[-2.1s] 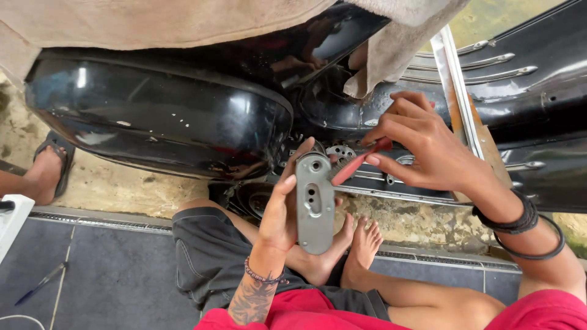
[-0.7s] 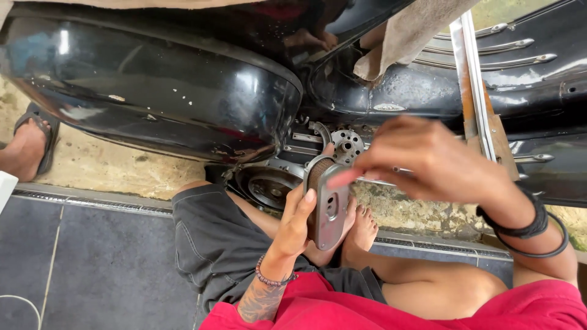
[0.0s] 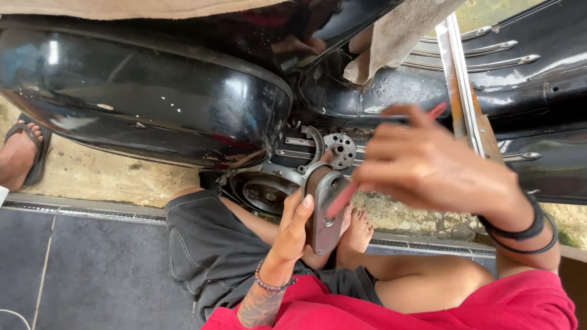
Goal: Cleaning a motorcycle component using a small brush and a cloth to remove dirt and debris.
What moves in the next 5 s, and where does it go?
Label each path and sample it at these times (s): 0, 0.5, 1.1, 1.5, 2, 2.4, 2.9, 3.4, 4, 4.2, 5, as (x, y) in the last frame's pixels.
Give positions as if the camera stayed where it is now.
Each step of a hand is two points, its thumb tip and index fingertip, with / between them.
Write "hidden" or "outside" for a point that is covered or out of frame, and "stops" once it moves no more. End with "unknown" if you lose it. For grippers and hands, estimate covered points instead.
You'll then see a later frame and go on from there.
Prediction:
oval metal air filter: (324, 207) (329, 211) (333, 215) (333, 216) (323, 219) (322, 219) (323, 218) (321, 218) (313, 215) (315, 218) (303, 222)
red-handled wire brush: (378, 165) (392, 152) (411, 149) (384, 178) (382, 168) (383, 175) (393, 170) (387, 176) (391, 161) (384, 176) (403, 130)
left hand: (311, 200)/(334, 174) (316, 201)/(337, 178) (328, 208)/(348, 178) (327, 211)/(350, 188) (298, 205)/(322, 159) (310, 207)/(324, 170) (313, 210)/(323, 169) (308, 207)/(322, 171) (303, 205)/(309, 165) (304, 209)/(315, 169) (284, 213)/(307, 170)
right hand: (366, 185)/(370, 183) (387, 171)/(383, 167) (405, 170)/(394, 167) (383, 194)/(368, 193) (369, 184)/(368, 173) (396, 186)/(384, 180) (387, 180)/(383, 176) (384, 185)/(386, 181) (386, 174)/(370, 167) (383, 189)/(362, 179) (392, 135)/(358, 139)

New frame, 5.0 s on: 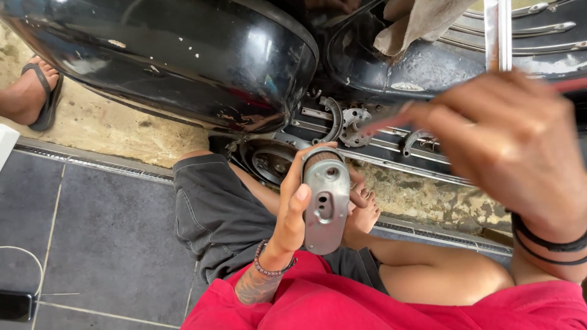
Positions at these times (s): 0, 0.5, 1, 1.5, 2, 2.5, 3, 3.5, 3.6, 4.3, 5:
oval metal air filter: (325, 201) (325, 197) (323, 196) (323, 197) (334, 177) (322, 192) (322, 202) (331, 207) (333, 208) (341, 208) (350, 219)
red-handled wire brush: (454, 109) (407, 164) (404, 124) (395, 135) (375, 169) (398, 184) (392, 202) (385, 197) (386, 195) (380, 194) (377, 208)
left hand: (306, 189)/(332, 146) (300, 163)/(348, 159) (306, 168)/(334, 186) (317, 184)/(348, 174) (308, 182)/(325, 154) (328, 222)/(302, 170) (325, 234)/(302, 177) (337, 236)/(316, 183) (338, 235)/(317, 183) (354, 237)/(331, 181) (347, 247)/(347, 184)
right hand: (438, 114)/(398, 115) (403, 186)/(366, 168) (354, 164)/(377, 149) (342, 183)/(362, 163) (365, 184)/(353, 166) (399, 197)/(378, 190) (401, 213)/(369, 198) (396, 214)/(365, 192) (393, 208)/(363, 188) (391, 200)/(365, 187) (376, 223)/(357, 205)

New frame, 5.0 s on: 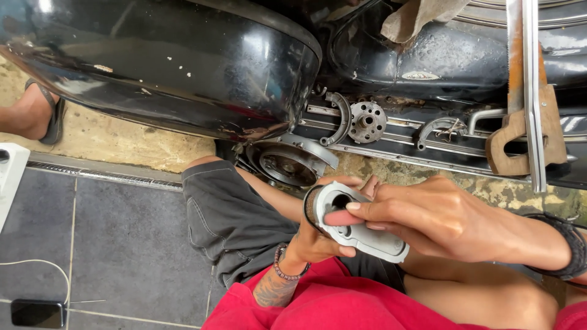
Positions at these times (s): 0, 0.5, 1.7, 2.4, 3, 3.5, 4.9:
oval metal air filter: (354, 223) (341, 210) (330, 192) (335, 197) (343, 216) stops
red-handled wire brush: (381, 212) (412, 181) (385, 208) (385, 199) (414, 195) (408, 198) (437, 167)
left hand: (353, 253)/(348, 185) (312, 213)/(346, 182) (326, 219)/(310, 147) (323, 212)/(319, 145) (318, 205)/(352, 172) (317, 200)/(354, 173) (312, 200)/(349, 155)
right hand: (381, 227)/(359, 211) (403, 209)/(374, 194) (380, 219)/(341, 193) (377, 202)/(340, 193) (381, 210)/(361, 203) (387, 217)/(357, 203) (405, 176)/(386, 169)

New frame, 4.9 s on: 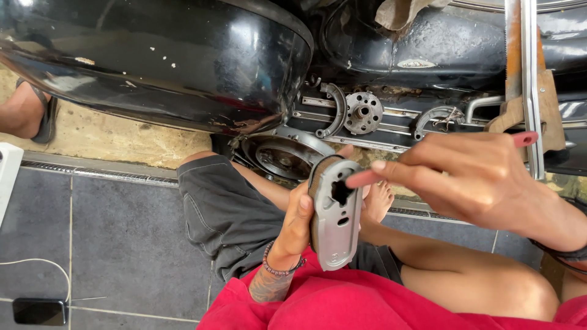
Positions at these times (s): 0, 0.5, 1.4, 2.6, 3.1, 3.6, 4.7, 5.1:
oval metal air filter: (335, 212) (328, 187) (339, 192) (334, 174) (359, 192) (343, 189) (342, 186) (351, 187)
red-handled wire brush: (433, 161) (386, 200) (396, 150) (412, 180) (424, 145) (429, 155) (429, 145) (423, 142)
left hand: (307, 197)/(344, 151) (302, 165)/(341, 159) (321, 167)/(344, 180) (301, 165)/(337, 141) (337, 210)/(373, 172) (320, 196)/(349, 175) (318, 189)/(349, 173) (331, 190)/(355, 180)
right hand: (401, 171)/(382, 164) (360, 218)/(336, 217) (362, 194)/(361, 203) (377, 213)/(365, 183) (406, 161)/(419, 108) (403, 157)/(379, 148) (406, 159)/(385, 153) (403, 175)/(396, 179)

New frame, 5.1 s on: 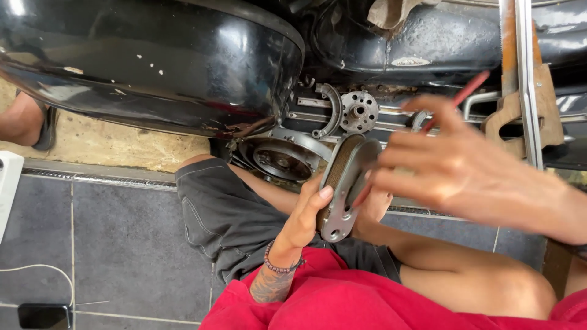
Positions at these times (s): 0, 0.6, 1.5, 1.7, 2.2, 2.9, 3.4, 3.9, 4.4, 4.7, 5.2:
oval metal air filter: (348, 188) (342, 186) (317, 181) (321, 183) (345, 178) (381, 187) (466, 210) (509, 223) (505, 218) (486, 223) (350, 232)
red-handled wire brush: (417, 141) (425, 143) (409, 192) (418, 170) (395, 181) (504, 167) outside outside outside outside (531, 186)
left hand: (327, 192)/(352, 181) (322, 192)/(349, 162) (305, 196)/(329, 155) (306, 199)/(333, 162) (328, 184)/(350, 158) (365, 194)/(373, 157) (451, 212)/(459, 179) (493, 242)/(503, 201) (498, 233)/(498, 199) (478, 241)/(481, 204) (316, 268)/(336, 134)
right hand: (398, 175)/(391, 180) (386, 171)/(378, 169) (377, 213)/(383, 205) (383, 186)/(387, 186) (367, 219)/(374, 213) (456, 193)/(472, 189) outside outside outside outside (432, 233)/(448, 200)

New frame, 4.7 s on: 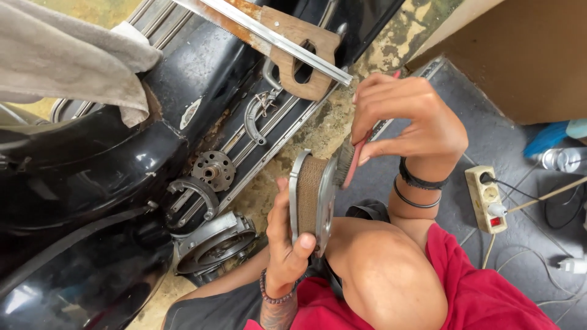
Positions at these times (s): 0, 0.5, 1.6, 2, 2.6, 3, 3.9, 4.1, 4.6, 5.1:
oval metal air filter: (313, 204) outside outside outside outside outside outside outside outside outside
red-handled wire brush: (367, 133) outside outside outside outside outside outside outside outside outside
left hand: (311, 235)/(304, 186) outside/(129, 316) outside outside outside outside outside outside outside outside
right hand: (359, 167)/(366, 146) outside outside outside outside outside outside outside outside outside

